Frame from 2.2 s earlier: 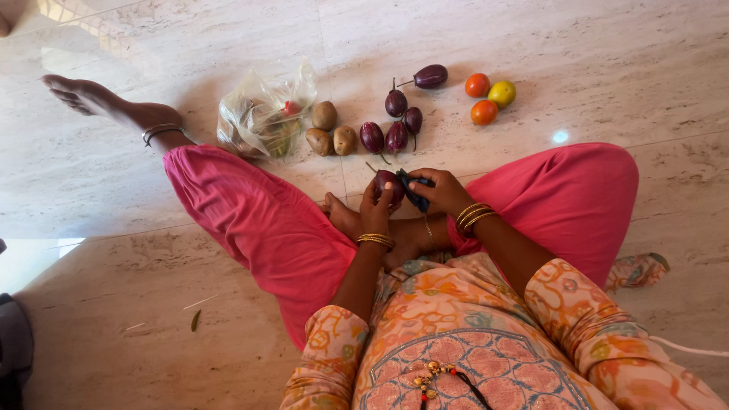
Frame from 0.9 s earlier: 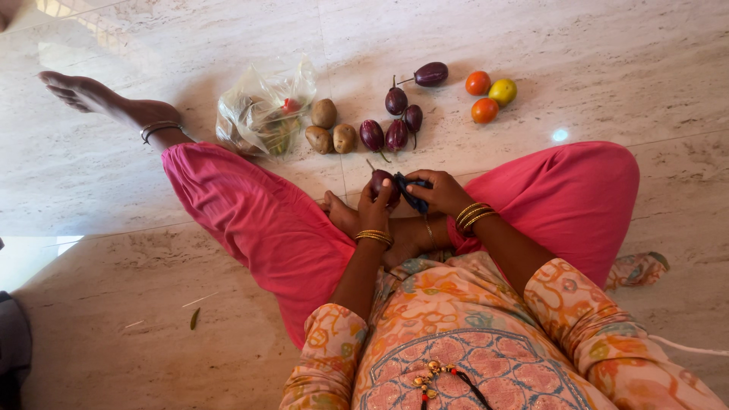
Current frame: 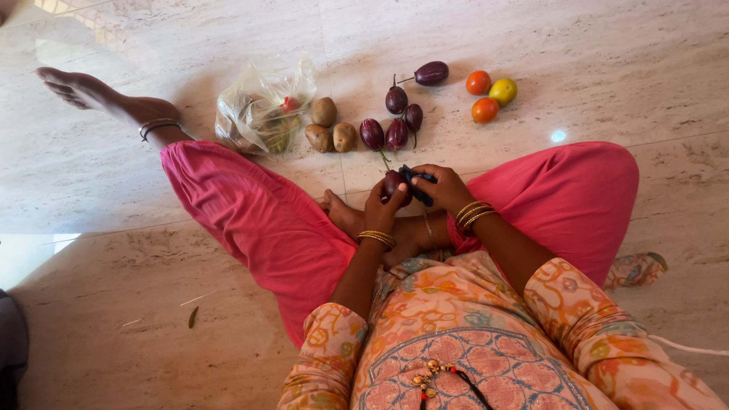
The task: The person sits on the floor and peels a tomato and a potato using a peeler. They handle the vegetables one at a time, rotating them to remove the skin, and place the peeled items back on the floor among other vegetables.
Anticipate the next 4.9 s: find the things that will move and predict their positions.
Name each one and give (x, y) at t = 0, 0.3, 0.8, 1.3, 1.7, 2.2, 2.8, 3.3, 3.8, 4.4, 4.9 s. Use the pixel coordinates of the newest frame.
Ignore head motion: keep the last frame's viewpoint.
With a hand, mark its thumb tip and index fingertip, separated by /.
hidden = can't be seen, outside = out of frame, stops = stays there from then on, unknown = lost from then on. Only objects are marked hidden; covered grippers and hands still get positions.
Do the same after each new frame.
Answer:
purple eggplant: (395, 186) (389, 183) (398, 185) (399, 175) (420, 139) (417, 86) (415, 77) stops
small dark blue cloth: (417, 184) (415, 186) (417, 184) (414, 171) (433, 134) (424, 85) (418, 86) (411, 79) (437, 93) (447, 144) (443, 147)
small red tomato: (289, 104) (289, 104) (289, 104) (289, 104) (289, 104) (289, 104) (289, 104) (289, 104) (289, 104) (289, 104) (286, 122)
left hand: (402, 187)/(392, 179) (396, 184)/(386, 175) (400, 185)/(394, 177) (390, 182)/(385, 169) (395, 177)/(391, 164) (398, 185)/(404, 157) (456, 269)/(477, 239) (469, 296)/(494, 278) (493, 308)/(530, 313) (287, 123)/(278, 96) (274, 141)/(280, 135)
right hand: (414, 181)/(410, 175) (413, 184)/(407, 177) (415, 179)/(410, 174) (401, 190)/(405, 162) (411, 151)/(423, 124) (423, 97)/(421, 74) (422, 95)/(416, 76) (416, 91)/(412, 72) (440, 107)/(438, 85) (454, 151)/(448, 131) (451, 153)/(445, 135)

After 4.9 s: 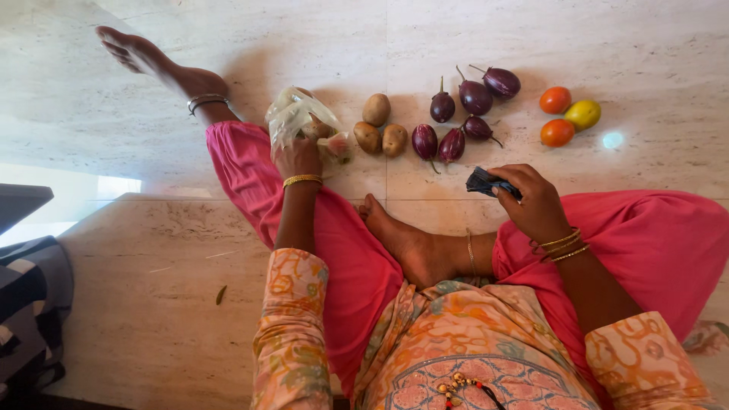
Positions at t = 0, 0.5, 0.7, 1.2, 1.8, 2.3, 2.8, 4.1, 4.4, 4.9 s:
small dark blue cloth: (487, 183) (485, 191) (485, 191) (471, 212) (473, 204) (457, 212) (455, 210) (438, 198) (459, 195) (459, 195)
small red tomato: (321, 127) (322, 149) (322, 158) (451, 211) (465, 223) hidden hidden (427, 207) (443, 199) (453, 207)
clear plastic bag of vegetables: (303, 123) (307, 136) (312, 135) stops
left hand: (310, 147)/(317, 142) (341, 160)/(335, 143) (331, 154)/(311, 149) (443, 216)/(434, 196) (466, 225)/(455, 205) (460, 221)/(450, 204) (462, 219)/(445, 198) (438, 214)/(424, 192) (455, 205)/(438, 186) (462, 209)/(448, 189)
right hand: (495, 191)/(492, 171) (493, 198)/(488, 179) (493, 198)/(488, 179) (477, 222)/(471, 202) (481, 209)/(477, 198) (468, 220)/(463, 201) (471, 221)/(462, 205) (442, 210)/(438, 194) (462, 205)/(460, 190) (468, 205)/(462, 190)

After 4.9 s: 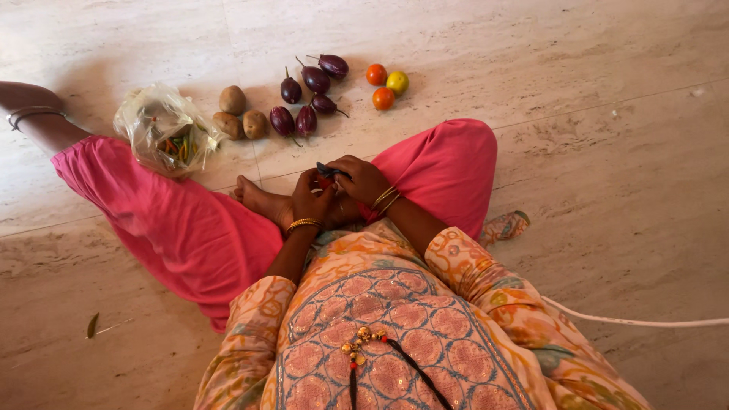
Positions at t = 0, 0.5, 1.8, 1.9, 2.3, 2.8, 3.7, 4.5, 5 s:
small red tomato: (325, 181) (312, 170) (320, 171) (322, 172) (319, 167) (330, 173) (327, 174) (322, 177) (314, 177)
left hand: (335, 186)/(319, 170) (316, 173)/(304, 166) (332, 175)/(316, 156) (334, 179)/(318, 158) (329, 176)/(311, 157) (334, 185)/(323, 163) (334, 185)/(321, 163) (331, 185)/(319, 170) (326, 182)/(312, 166)

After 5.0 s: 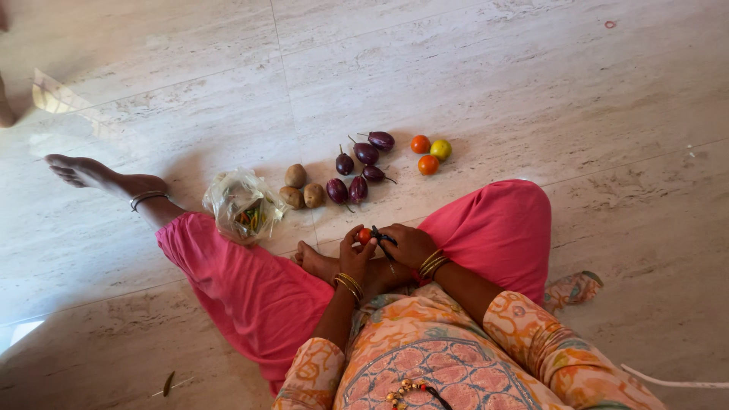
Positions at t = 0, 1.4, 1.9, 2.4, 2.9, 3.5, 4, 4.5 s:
small red tomato: (364, 236) (378, 240) (385, 244) (378, 242) (379, 245) (381, 244) (375, 244) (371, 240)
left hand: (375, 240)/(363, 226) (376, 238)/(379, 232) (382, 245)/(380, 234) (376, 244)/(373, 234) (381, 249)/(378, 236) (383, 249)/(378, 237) (378, 249)/(372, 236) (372, 242)/(370, 234)

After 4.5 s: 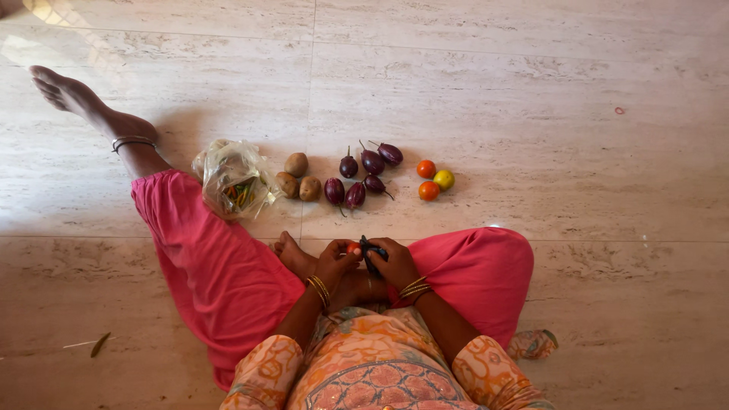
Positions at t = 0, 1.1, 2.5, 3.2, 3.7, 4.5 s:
left hand: (356, 252)/(354, 243) (350, 242)/(351, 230) (351, 242)/(351, 228) (357, 249)/(356, 232) (348, 241)/(346, 228) (355, 246)/(354, 229)

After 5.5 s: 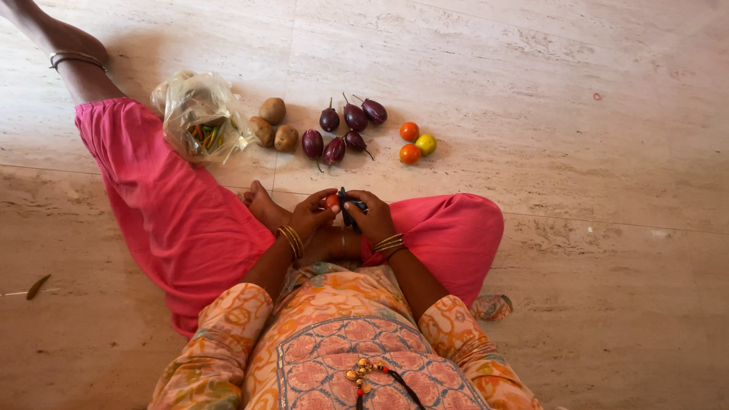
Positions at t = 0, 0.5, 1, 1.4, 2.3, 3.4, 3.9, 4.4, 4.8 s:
small dark blue cloth: (347, 206) (351, 207) (339, 209) (327, 203) (327, 205) (323, 203) (324, 205) (322, 208) (328, 214)
small red tomato: (333, 202) (335, 209) hidden hidden (348, 201) stops
left hand: (334, 208)/(335, 192) (334, 210)/(332, 198) (323, 202)/(326, 196) (324, 206)/(323, 196) (326, 206)/(321, 195) (323, 205)/(319, 193) (322, 206)/(318, 195) (320, 208)/(316, 198) (324, 214)/(322, 203)

